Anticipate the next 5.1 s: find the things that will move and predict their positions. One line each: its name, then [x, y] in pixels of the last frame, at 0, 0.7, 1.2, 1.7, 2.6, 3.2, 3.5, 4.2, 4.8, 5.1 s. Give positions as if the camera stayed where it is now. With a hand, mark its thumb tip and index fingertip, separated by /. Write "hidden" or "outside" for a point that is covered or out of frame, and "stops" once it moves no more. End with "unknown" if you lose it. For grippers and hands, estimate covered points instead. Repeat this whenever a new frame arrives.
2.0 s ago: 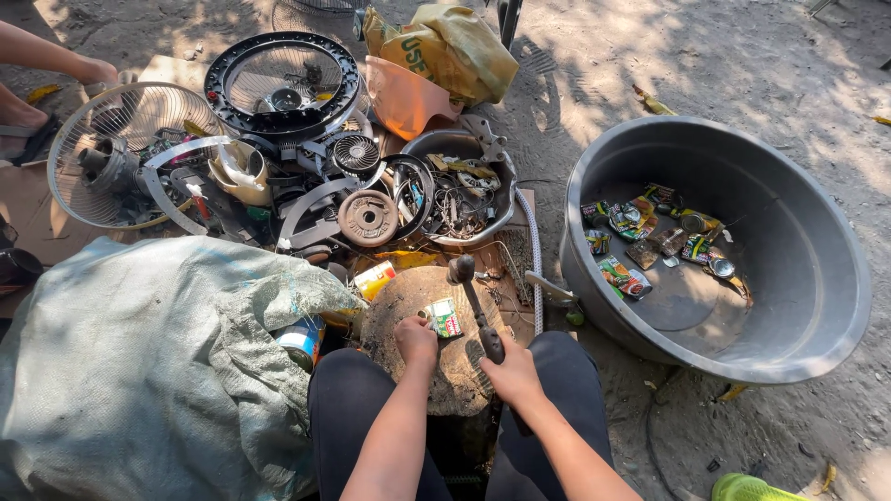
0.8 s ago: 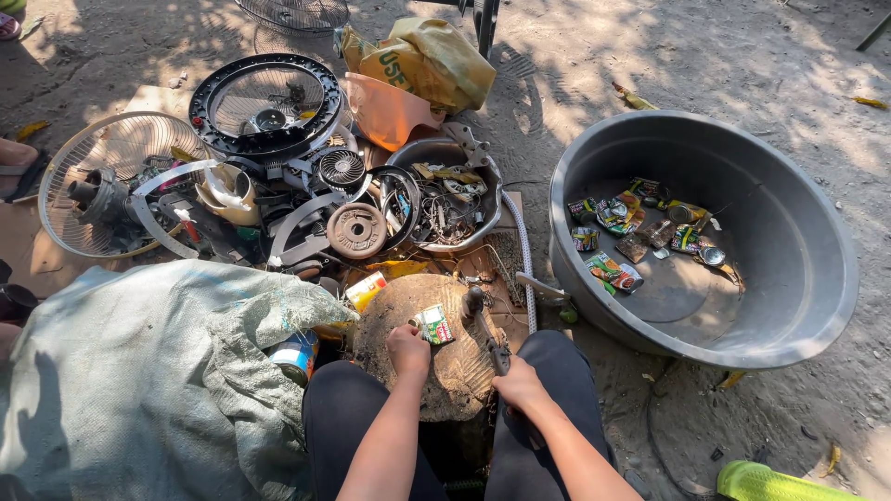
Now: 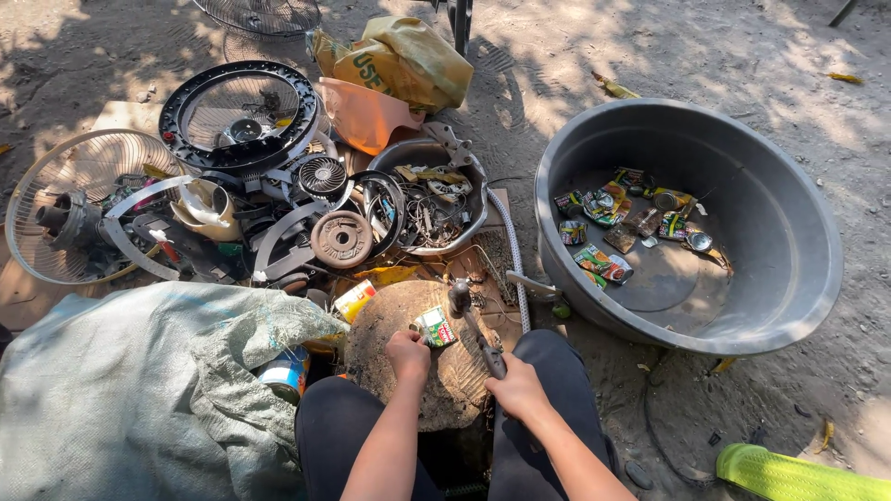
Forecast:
hammer with dark handle: [489, 354] [476, 342] [483, 380] [487, 365] [492, 363] stops
right hand: [493, 383]/[495, 377] [471, 371]/[479, 352] [486, 406]/[486, 395] [489, 396]/[490, 378] [489, 388]/[496, 373] [497, 391]/[504, 377] [500, 392]/[504, 383] [498, 395]/[504, 388] stops

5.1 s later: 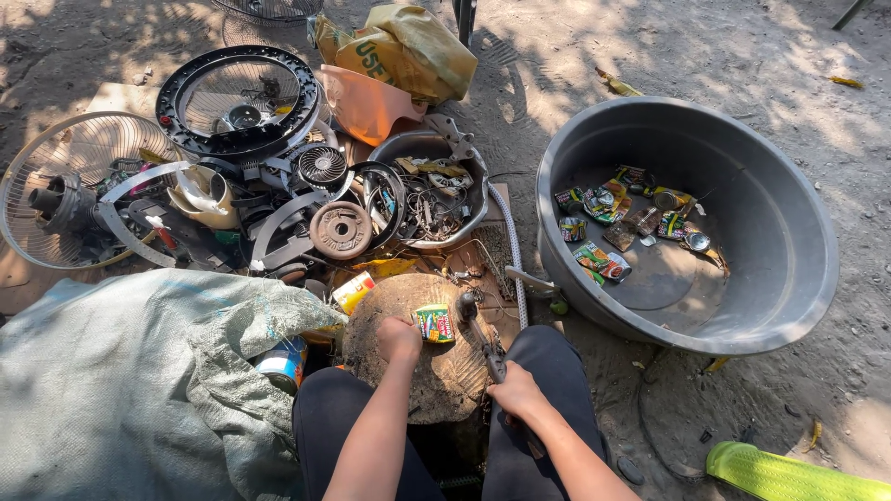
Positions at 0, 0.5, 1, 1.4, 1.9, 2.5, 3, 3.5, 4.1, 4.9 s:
hammer with dark handle: [494, 360] [493, 365] [480, 339] [476, 351] [474, 370] [477, 378] [497, 357] [502, 355] [500, 359] [490, 373]
right hand: [494, 390]/[501, 385] [496, 393]/[499, 387] [479, 367]/[481, 352] [470, 379]/[477, 372] [474, 391]/[476, 385] [481, 404]/[480, 393] [495, 385]/[502, 374] [504, 381]/[508, 375] [502, 385]/[507, 379] [488, 398]/[495, 393]

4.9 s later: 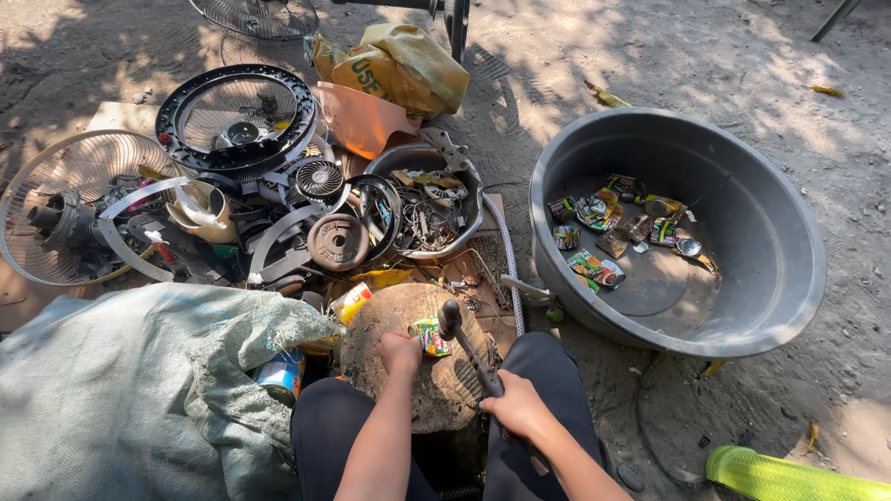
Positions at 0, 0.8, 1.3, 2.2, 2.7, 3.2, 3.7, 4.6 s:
hammer with dark handle: [489, 379] [493, 371] [494, 370] [491, 369] [491, 374] [490, 374] [491, 376] [472, 361]
right hand: [487, 404]/[494, 399] [497, 395]/[501, 385] [493, 395]/[499, 386] [495, 399]/[498, 390] [491, 402]/[496, 392] [493, 403]/[497, 395] [493, 404]/[498, 398] [476, 389]/[476, 383]

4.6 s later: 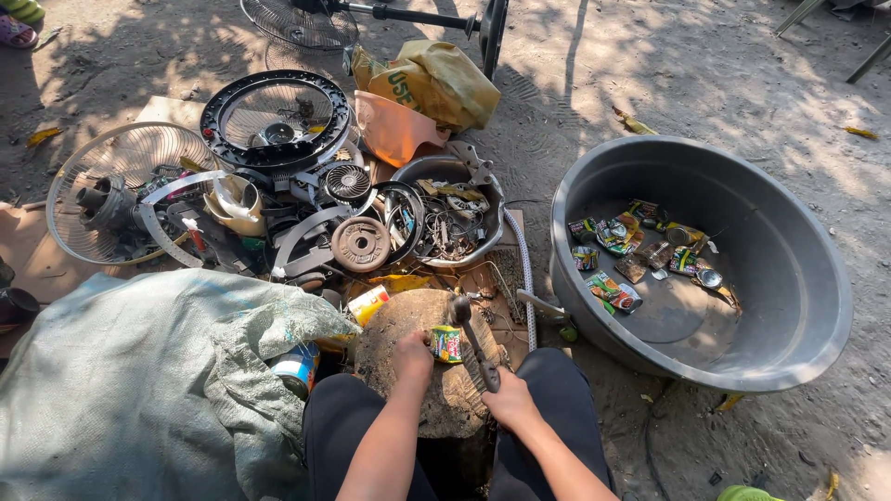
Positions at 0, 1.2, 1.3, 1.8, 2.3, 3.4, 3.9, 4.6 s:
hammer with dark handle: [487, 369] [494, 369] [489, 374] [477, 359] [485, 369] [496, 375] [471, 381] [495, 373]
right hand: [490, 397]/[489, 391] [496, 399]/[496, 391] [488, 403]/[491, 397] [477, 388]/[477, 375] [485, 396]/[486, 387] [494, 404]/[496, 398] [468, 405]/[471, 397] [486, 398]/[488, 394]

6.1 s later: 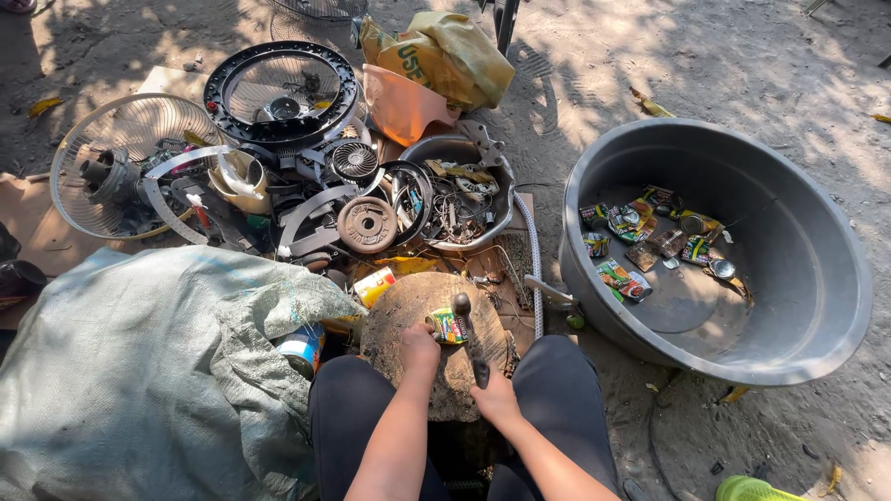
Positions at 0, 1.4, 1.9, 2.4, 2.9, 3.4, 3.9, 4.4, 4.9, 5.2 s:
hammer with dark handle: [479, 366] [485, 386] [490, 353] [483, 364] [484, 377] [484, 386] [484, 388] [500, 387] stops
left hand: [428, 341]/[433, 333] [428, 339]/[434, 333] [430, 338]/[436, 334] [429, 341]/[436, 337] [428, 340]/[437, 337] [432, 338]/[436, 339] [427, 343]/[440, 314] [444, 356]/[430, 325] [450, 338]/[438, 318] [425, 321]/[433, 330]
right hand: [477, 388]/[482, 380] [487, 412]/[490, 406] [484, 377]/[485, 366] [479, 388]/[481, 381] [482, 402]/[483, 399] [482, 410]/[483, 404] [480, 411]/[482, 406] [494, 408]/[495, 405] stops

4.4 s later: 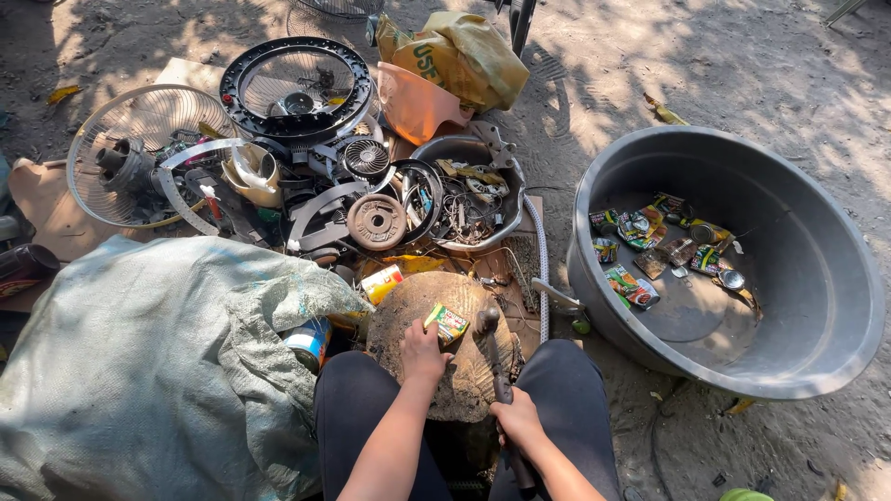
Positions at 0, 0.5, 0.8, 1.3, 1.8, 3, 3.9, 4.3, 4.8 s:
hammer with dark handle: [503, 388] [505, 391] [506, 389] [506, 390] [496, 366] [484, 387] [507, 381] stops
left hand: [447, 355]/[433, 324] [454, 337]/[442, 318] [429, 320]/[437, 329] [430, 332]/[430, 332] [430, 335]/[431, 333] [431, 340]/[432, 336] [422, 333]/[432, 323] [423, 338]/[416, 335] [443, 359]/[442, 344]

